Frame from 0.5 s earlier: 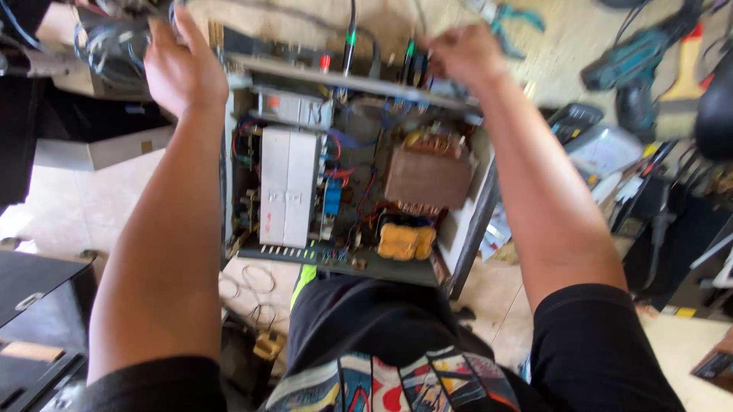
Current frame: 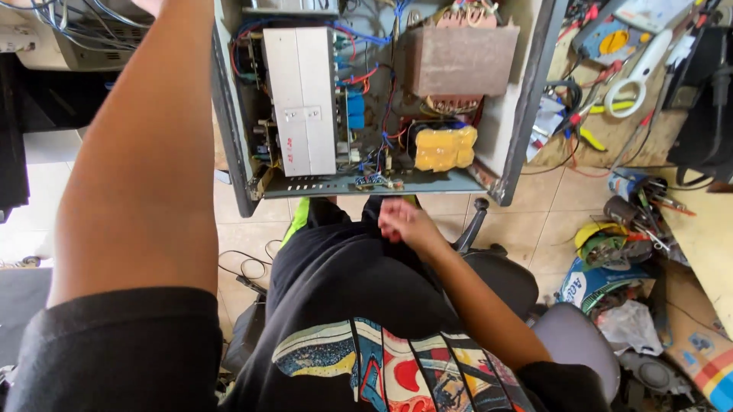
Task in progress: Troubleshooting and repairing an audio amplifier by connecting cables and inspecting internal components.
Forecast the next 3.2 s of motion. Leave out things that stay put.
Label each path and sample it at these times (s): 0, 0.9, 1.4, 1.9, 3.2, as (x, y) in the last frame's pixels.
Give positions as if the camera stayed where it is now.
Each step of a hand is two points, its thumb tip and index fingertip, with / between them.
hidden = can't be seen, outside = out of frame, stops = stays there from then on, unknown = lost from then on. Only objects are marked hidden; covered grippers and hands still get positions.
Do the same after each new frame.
right hand: (383, 212)/(385, 207) (391, 184)/(396, 187) (390, 184)/(394, 187) (392, 185)/(386, 188) (386, 191)/(377, 190)

